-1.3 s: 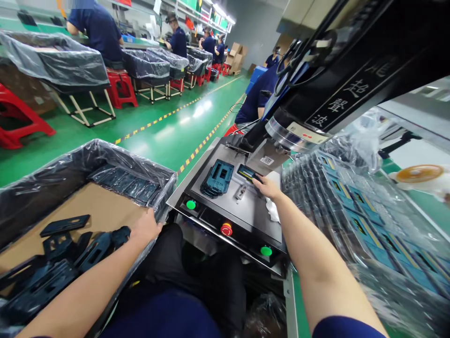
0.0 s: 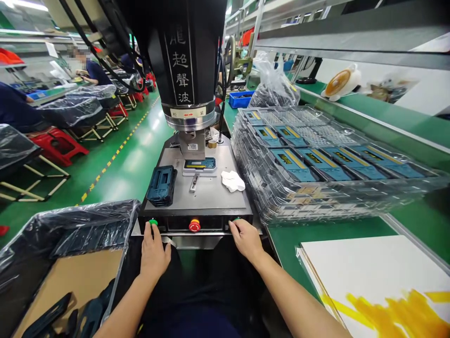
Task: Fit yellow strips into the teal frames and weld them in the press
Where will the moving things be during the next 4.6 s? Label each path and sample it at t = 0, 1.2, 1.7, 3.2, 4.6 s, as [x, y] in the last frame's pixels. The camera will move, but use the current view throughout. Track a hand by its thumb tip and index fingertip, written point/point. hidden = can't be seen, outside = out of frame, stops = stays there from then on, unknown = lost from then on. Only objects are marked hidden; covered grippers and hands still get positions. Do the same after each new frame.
teal frame with yellow strip: [200, 164] [200, 164] [198, 164] [193, 271] [190, 277]
left hand: [167, 242]/[155, 223] [136, 255]/[129, 255] [136, 256]/[130, 256] [183, 258]/[182, 245] [177, 258]/[179, 252]
right hand: [231, 221]/[231, 230] [217, 190]/[218, 192] [206, 170]/[209, 165] [196, 259]/[202, 265] [198, 259]/[192, 261]

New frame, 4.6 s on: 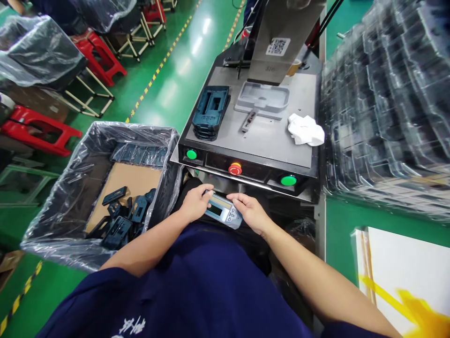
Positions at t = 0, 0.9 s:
left hand: [212, 192]/[214, 187] [182, 174]/[171, 168]
right hand: [232, 199]/[226, 198] outside

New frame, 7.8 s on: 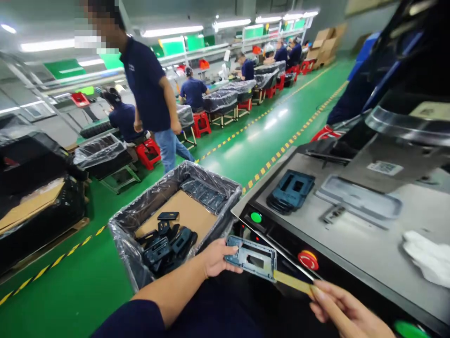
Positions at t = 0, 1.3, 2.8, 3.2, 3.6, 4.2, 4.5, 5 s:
teal plastic frame: [252, 258] [278, 272] [272, 284] [273, 286] [276, 293] [274, 288] [272, 304] [276, 274]
yellow strip: [294, 283] [290, 278] [279, 276] [282, 277] [282, 284] [284, 279] [280, 291] [265, 267]
left hand: [239, 247]/[240, 244] [267, 261]/[267, 257] [272, 271]/[261, 266] [270, 272]/[259, 267] [273, 280]/[264, 275] [272, 276]/[261, 269] [272, 295]/[279, 290] [272, 269]/[268, 256]
right hand: [314, 287]/[311, 283] [313, 288]/[309, 287] [302, 293]/[297, 289] [306, 292]/[310, 284] [302, 293]/[294, 282] [298, 292]/[291, 287] [288, 297]/[277, 282] [274, 298]/[297, 267]

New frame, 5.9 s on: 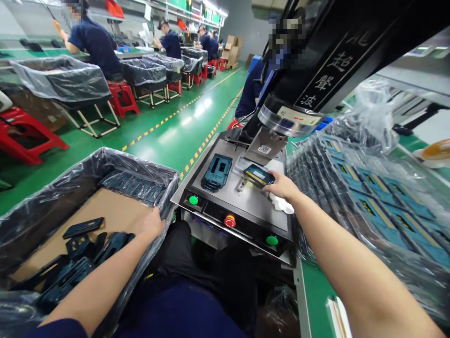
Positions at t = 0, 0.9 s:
teal plastic frame: [259, 176] [251, 167]
yellow strip: [256, 178] [248, 170]
right hand: [264, 188]/[267, 172] [255, 169]/[257, 166]

